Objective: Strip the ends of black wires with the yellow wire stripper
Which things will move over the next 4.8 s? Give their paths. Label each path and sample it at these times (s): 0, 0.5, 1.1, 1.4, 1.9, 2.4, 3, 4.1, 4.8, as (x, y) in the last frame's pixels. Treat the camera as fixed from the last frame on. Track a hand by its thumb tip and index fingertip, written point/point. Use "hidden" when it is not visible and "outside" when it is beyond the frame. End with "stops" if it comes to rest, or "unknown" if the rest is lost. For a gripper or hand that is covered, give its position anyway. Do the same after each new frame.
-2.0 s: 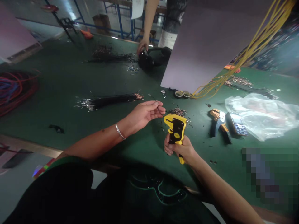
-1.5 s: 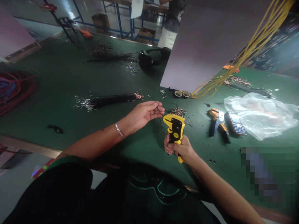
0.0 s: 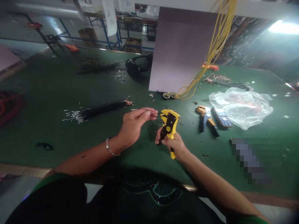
short black wire: (151, 114) (154, 118) (156, 121) (157, 121) (156, 120) (156, 120) (155, 120) (156, 120) (159, 119)
left hand: (151, 113)/(155, 112) (156, 120)/(160, 119) (161, 124)/(163, 124) (158, 123)/(161, 122) (158, 123)/(161, 123) (158, 122)/(162, 124) (156, 122)/(160, 122) (157, 121)/(158, 121) (160, 120)/(165, 122)
right hand: (162, 142)/(160, 133) (163, 141)/(161, 133) (163, 137)/(164, 133) (166, 139)/(167, 134) (166, 138)/(167, 135) (165, 138)/(165, 136) (167, 141)/(170, 139) (167, 140)/(170, 138) (162, 139)/(161, 137)

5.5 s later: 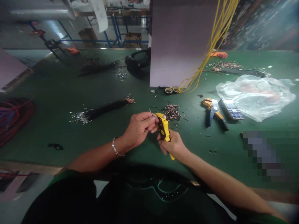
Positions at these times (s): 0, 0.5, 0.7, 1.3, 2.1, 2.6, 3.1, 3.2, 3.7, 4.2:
yellow and black wire stripper: (164, 129) (163, 130) (167, 126) (173, 121) (171, 124) (168, 123) (178, 118) (177, 119) (182, 120) (187, 115)
short black wire: (154, 118) (155, 119) (156, 124) (153, 115) (164, 128) (164, 130) (155, 116) (155, 115) (160, 118) (155, 121)
left hand: (159, 118)/(159, 122) (158, 120)/(157, 123) (159, 122)/(157, 126) (157, 116)/(158, 120) (165, 127)/(165, 132) (169, 133)/(167, 137) (158, 118)/(159, 121) (158, 118)/(159, 122) (161, 118)/(163, 122) (164, 128)/(162, 130)
right hand: (161, 143)/(160, 138) (160, 142)/(160, 138) (162, 140)/(162, 136) (163, 134)/(163, 127) (163, 139)/(164, 133) (166, 136)/(167, 133) (167, 131)/(169, 125) (165, 133)/(167, 127) (167, 133)/(168, 128) (174, 127)/(175, 123)

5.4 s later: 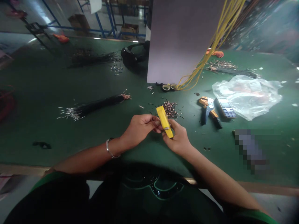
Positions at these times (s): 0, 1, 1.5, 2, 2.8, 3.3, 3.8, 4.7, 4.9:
yellow and black wire stripper: (165, 123) (165, 122) (166, 121) (165, 119) (169, 122) (170, 122) (170, 125) (170, 128) (170, 128)
short black wire: (152, 118) (152, 117) (151, 117) (150, 114) (143, 110) (145, 111) (143, 107) stops
left hand: (160, 122)/(162, 125) (161, 122)/(162, 124) (160, 122)/(161, 125) (159, 118)/(158, 119) (152, 113)/(151, 112) (154, 113)/(153, 115) (151, 113)/(151, 115) (152, 115)/(152, 116) (151, 116)/(151, 116)
right hand: (165, 135)/(163, 126) (164, 133)/(166, 132) (161, 131)/(162, 130) (159, 128)/(163, 128) (163, 137)/(162, 126) (165, 136)/(161, 127) (168, 143)/(160, 132) (167, 145)/(162, 139) (167, 145)/(163, 141)

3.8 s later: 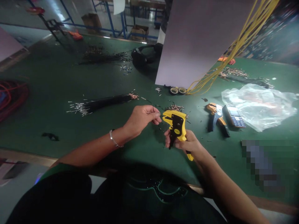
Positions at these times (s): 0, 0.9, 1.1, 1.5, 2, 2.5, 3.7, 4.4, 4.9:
yellow and black wire stripper: (178, 129) (179, 131) (178, 131) (178, 132) (173, 134) (164, 138) (161, 136) (160, 134) (162, 132)
left hand: (161, 114)/(160, 116) (161, 116)/(161, 117) (161, 117)/(161, 118) (160, 118)/(160, 118) (158, 109)/(159, 109) (158, 111)/(158, 113) (159, 109)/(159, 111) (159, 109)/(159, 109) (159, 108)/(161, 108)
right hand: (175, 147)/(167, 135) (175, 149)/(169, 142) (174, 148)/(170, 144) (173, 149)/(171, 146) (168, 150)/(168, 146) (165, 153)/(164, 150) (166, 150)/(169, 146) (166, 149)/(168, 144) (167, 147)/(170, 143)

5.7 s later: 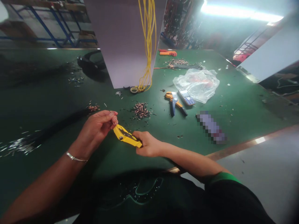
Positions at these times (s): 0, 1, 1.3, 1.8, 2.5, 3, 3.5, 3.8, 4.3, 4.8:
yellow and black wire stripper: (128, 137) (140, 122) (141, 123) (141, 123) (140, 125) (135, 129) (133, 130) (132, 130) (137, 118) (145, 118)
short black wire: (110, 113) (112, 118) (120, 124) (124, 129) (128, 130) (128, 135) (128, 136) (127, 137) (136, 144) (106, 117)
left hand: (115, 116)/(115, 115) (117, 119)/(118, 122) (127, 127)/(126, 129) (130, 131)/(131, 135) (130, 133)/(130, 136) (131, 138)/(127, 139) (130, 137)/(127, 140) (130, 139)/(128, 141) (134, 143)/(133, 144) (110, 120)/(110, 122)
right hand: (137, 150)/(138, 144) (132, 138)/(132, 131) (133, 140)/(133, 132) (136, 140)/(135, 135) (138, 140)/(136, 136) (136, 141)/(135, 136) (136, 141)/(134, 135) (135, 141)/(134, 135) (139, 132)/(140, 127) (138, 135)/(137, 127)

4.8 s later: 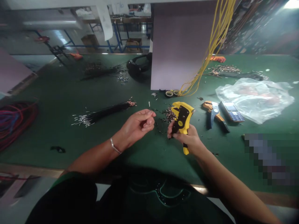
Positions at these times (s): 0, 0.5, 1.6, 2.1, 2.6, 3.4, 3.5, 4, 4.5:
yellow and black wire stripper: (183, 121) (171, 131) (172, 136) (176, 131) (180, 124) (183, 124) (183, 124) (185, 124) (192, 121)
short black wire: (151, 112) (148, 110) (152, 116) (151, 113) (158, 119) (163, 125) stops
left hand: (153, 115)/(153, 116) (150, 114)/(150, 113) (152, 115)/(153, 116) (153, 114)/(152, 115) (160, 121)/(160, 124) (165, 127)/(167, 129) (166, 127)/(167, 130) (165, 127)/(167, 130) (152, 118)/(153, 118)
right hand: (173, 135)/(172, 128) (169, 149)/(163, 139) (175, 156)/(164, 148) (175, 151)/(166, 143) (170, 139)/(167, 131) (171, 138)/(171, 132) (171, 137)/(171, 132) (172, 137)/(173, 132) (177, 133)/(179, 129)

